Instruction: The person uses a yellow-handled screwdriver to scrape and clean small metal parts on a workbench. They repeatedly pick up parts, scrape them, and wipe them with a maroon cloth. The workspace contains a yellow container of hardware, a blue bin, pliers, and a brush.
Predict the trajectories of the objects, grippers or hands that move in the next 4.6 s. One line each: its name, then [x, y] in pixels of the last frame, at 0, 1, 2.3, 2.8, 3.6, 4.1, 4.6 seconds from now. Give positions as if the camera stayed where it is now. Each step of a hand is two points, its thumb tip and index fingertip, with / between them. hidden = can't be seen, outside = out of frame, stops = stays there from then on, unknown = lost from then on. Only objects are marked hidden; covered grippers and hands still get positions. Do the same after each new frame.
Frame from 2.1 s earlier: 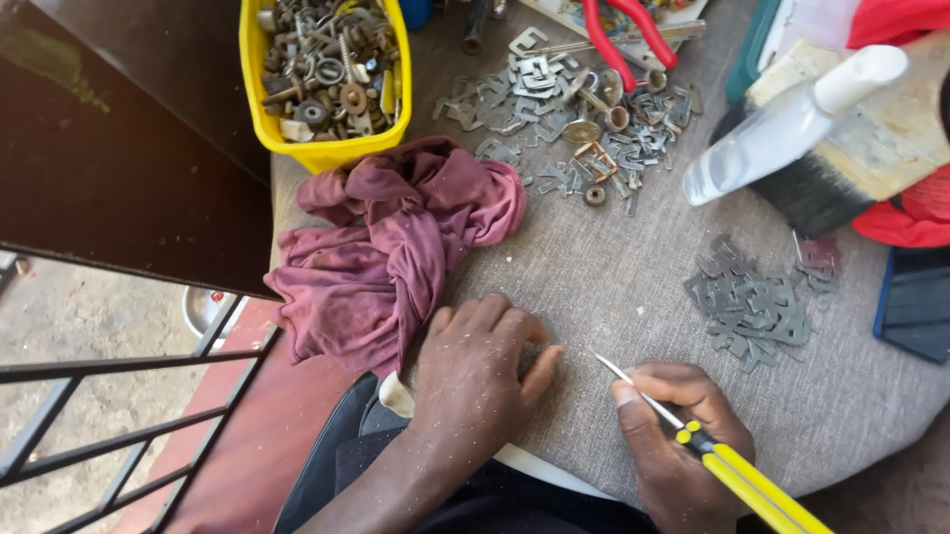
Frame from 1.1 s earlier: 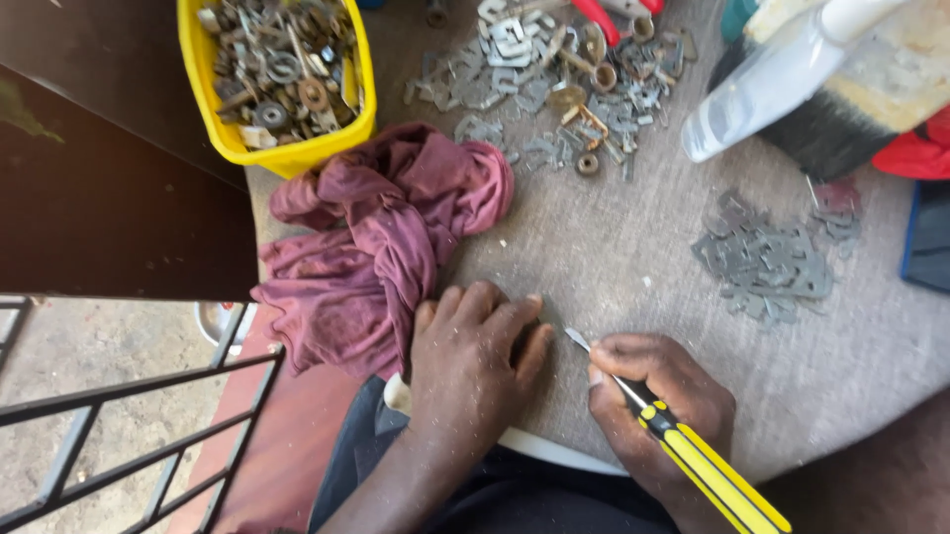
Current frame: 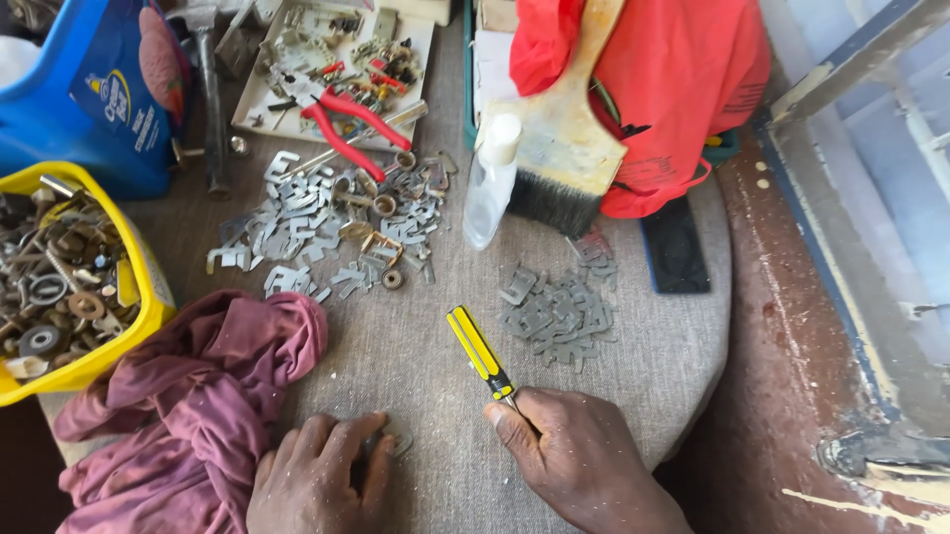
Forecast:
yellow-handled screwdriver: [500, 386] [514, 377] [548, 526] [570, 514] [587, 509] [549, 509] [544, 501]
small flat notched metal plate: [393, 441] [432, 426] [460, 402] [467, 396] [467, 396] [469, 397] [471, 403]
left hand: [388, 439]/[375, 417] [434, 423]/[429, 400] [465, 402]/[459, 384] unknown
right hand: [489, 413]/[535, 438] [500, 402]/[501, 439] [498, 451]/[505, 452] [508, 456]/[513, 462] [513, 451]/[518, 441] [495, 445]/[496, 444] [487, 440]/[491, 437]

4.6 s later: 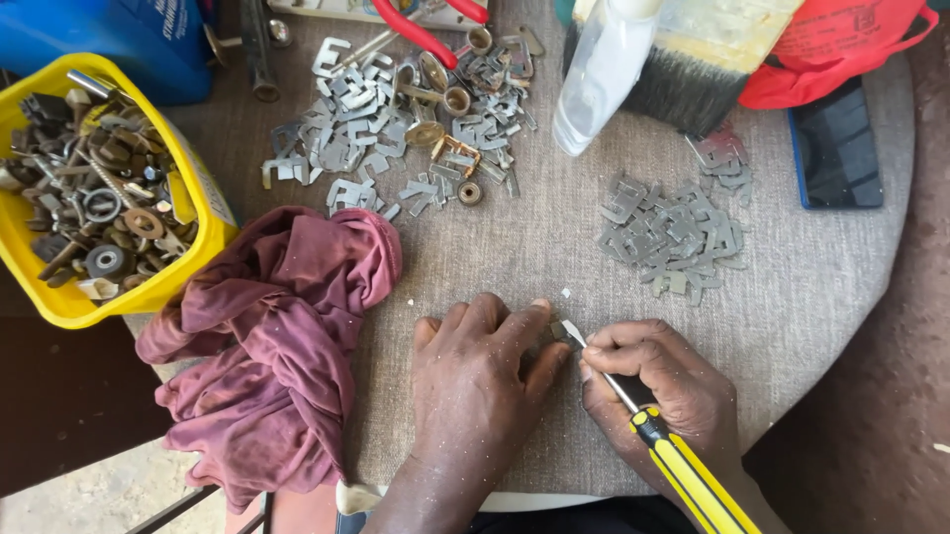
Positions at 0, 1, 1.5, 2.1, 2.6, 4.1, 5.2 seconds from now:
yellow-handled screwdriver: [659, 439] [656, 437] [653, 427] [663, 449] [758, 432] [668, 455] [665, 455]
small flat notched metal plate: [557, 326] [558, 324] [549, 320] [560, 325] [555, 338] [536, 342] [539, 344]
left hand: [565, 343]/[545, 308] [561, 346]/[543, 310] [560, 344]/[542, 309] [563, 347]/[547, 310] [546, 335]/[541, 314] [530, 349]/[517, 366] [532, 349]/[520, 366]
right hand: [586, 368]/[593, 365] [585, 367]/[591, 362] [589, 355]/[589, 352] [591, 371]/[597, 365] [641, 384]/[654, 373] [578, 377]/[597, 387] [571, 378]/[590, 383]

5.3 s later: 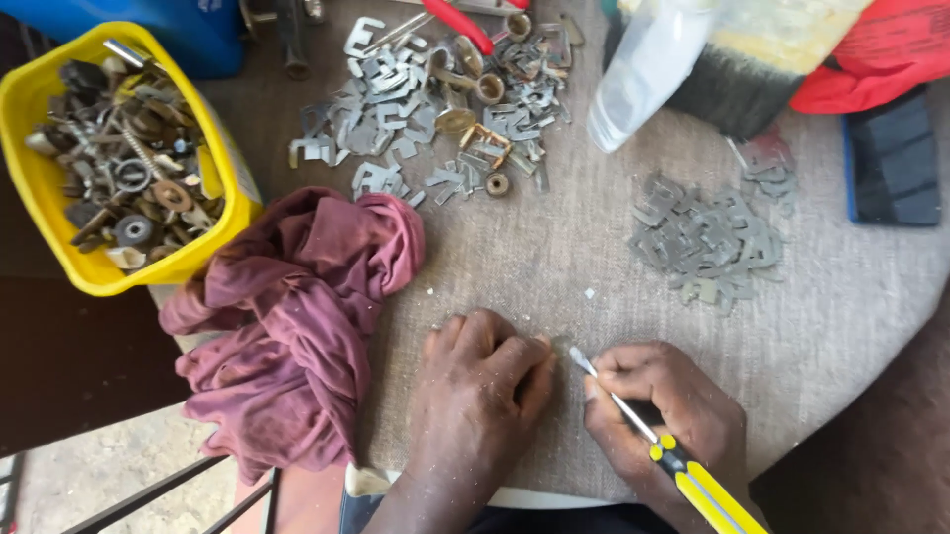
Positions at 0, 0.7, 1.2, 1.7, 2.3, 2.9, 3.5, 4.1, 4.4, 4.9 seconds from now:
yellow-handled screwdriver: [677, 466] [679, 447] [680, 431] [706, 423] [697, 395] [695, 451] [674, 468] [681, 457] [685, 460] [770, 451]
left hand: [551, 348]/[535, 364] [547, 349]/[534, 361] [547, 344]/[537, 352] [548, 347]/[539, 355] [549, 351]/[545, 346] [531, 349]/[525, 338] [533, 353]/[526, 362] [532, 357]/[527, 364] [536, 357]/[528, 361] [521, 363]/[564, 344]
right hand: [584, 380]/[604, 383] [585, 364]/[599, 369] [584, 354]/[597, 362] [590, 365]/[604, 363] [581, 356]/[586, 356] [583, 381]/[604, 384] [575, 389]/[594, 392] [576, 391]/[590, 392] [575, 392]/[592, 394] [648, 360]/[677, 364]

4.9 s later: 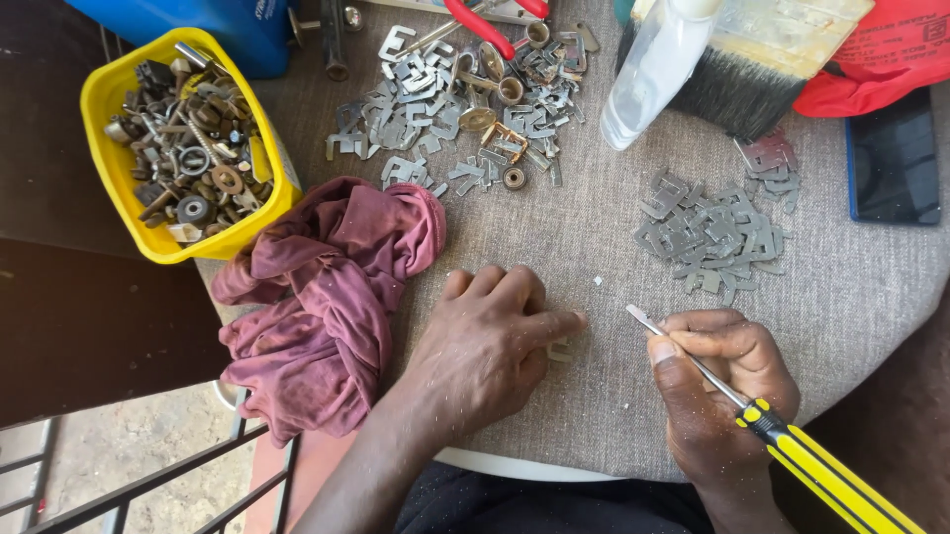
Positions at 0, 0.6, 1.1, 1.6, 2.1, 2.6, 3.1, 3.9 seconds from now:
yellow-handled screwdriver: [772, 432] [706, 469] [687, 433] [675, 411] [678, 402] [683, 399] [681, 410] [705, 416]
small flat notched metal plate: [563, 343] [566, 357] [562, 329] [567, 328] [563, 317] stops
left hand: [539, 345]/[580, 329] [555, 348]/[552, 335] [550, 337]/[542, 344] [554, 337]/[550, 342] [551, 332]/[544, 338] [558, 339]/[551, 343] [552, 335]/[548, 339] [550, 337]/[551, 335]
right hand: [659, 346]/[685, 350] [601, 395]/[617, 401] [596, 362]/[613, 371] [586, 347]/[602, 355] [583, 338]/[598, 345] [591, 341]/[603, 347] [588, 350]/[600, 353] [596, 353]/[612, 361]

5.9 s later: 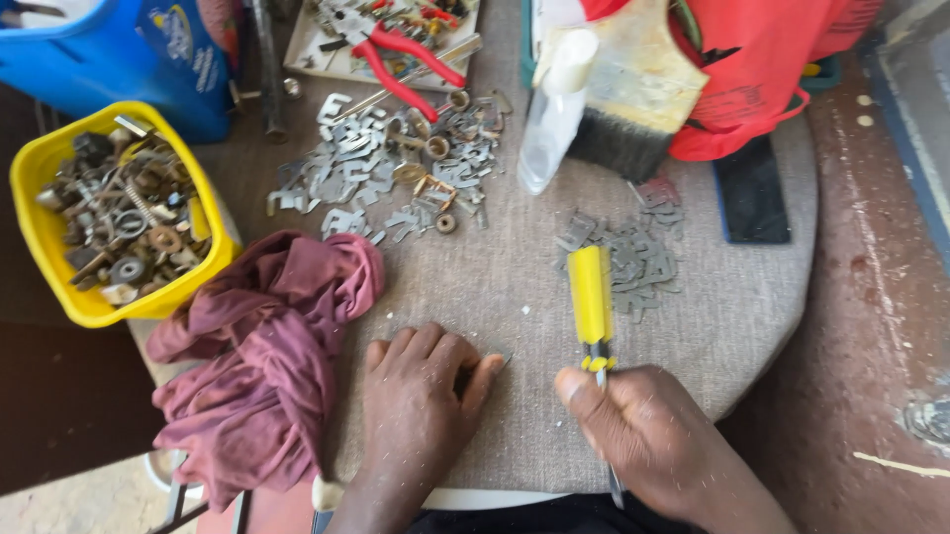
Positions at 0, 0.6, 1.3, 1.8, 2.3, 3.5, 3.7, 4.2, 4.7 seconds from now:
yellow-handled screwdriver: [598, 365] hidden hidden [544, 411] [677, 330] [595, 311] [595, 307] [597, 310] [610, 321]
small flat notched metal plate: [502, 360] [495, 341] [497, 346] [499, 349] [516, 362] [518, 347] stops
left hand: [500, 358]/[468, 374] [500, 352]/[469, 367] [492, 354]/[467, 371] [496, 355]/[469, 364] [513, 358]/[505, 364] [513, 363]/[501, 369] [512, 362]/[499, 372] [512, 357]/[502, 371] [512, 359]/[502, 364]

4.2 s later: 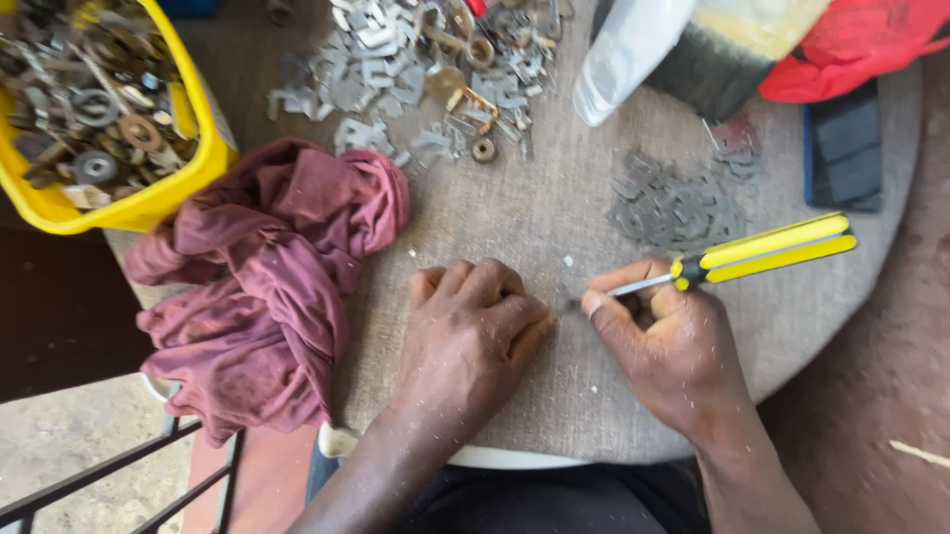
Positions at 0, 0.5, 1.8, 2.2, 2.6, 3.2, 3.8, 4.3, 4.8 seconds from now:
yellow-handled screwdriver: [704, 268] [719, 284] [816, 317] [647, 279] [571, 285] stops
small flat notched metal plate: [561, 304] [561, 301] [526, 313] [528, 308] [528, 308] [476, 300] [411, 290] [397, 277] [409, 300]
maroon cloth: [267, 282] [267, 282] [267, 282] [267, 282] [283, 247] [333, 278] [341, 278] [323, 287] [317, 275]
left hand: [557, 313]/[541, 327] [556, 314]/[542, 319] [538, 322]/[518, 327] [416, 285]/[398, 285] [297, 291]/[285, 294] [319, 333]/[286, 356] [387, 298]/[399, 263] [360, 272]/[389, 272] [394, 296]/[403, 267]
right hand: [590, 303]/[593, 304] [593, 307]/[598, 302] [631, 335]/[623, 320] [593, 349]/[665, 369] [575, 329]/[641, 354] [526, 322]/[543, 332] [407, 345]/[379, 338] [418, 339]/[402, 323] [407, 315]/[415, 342]

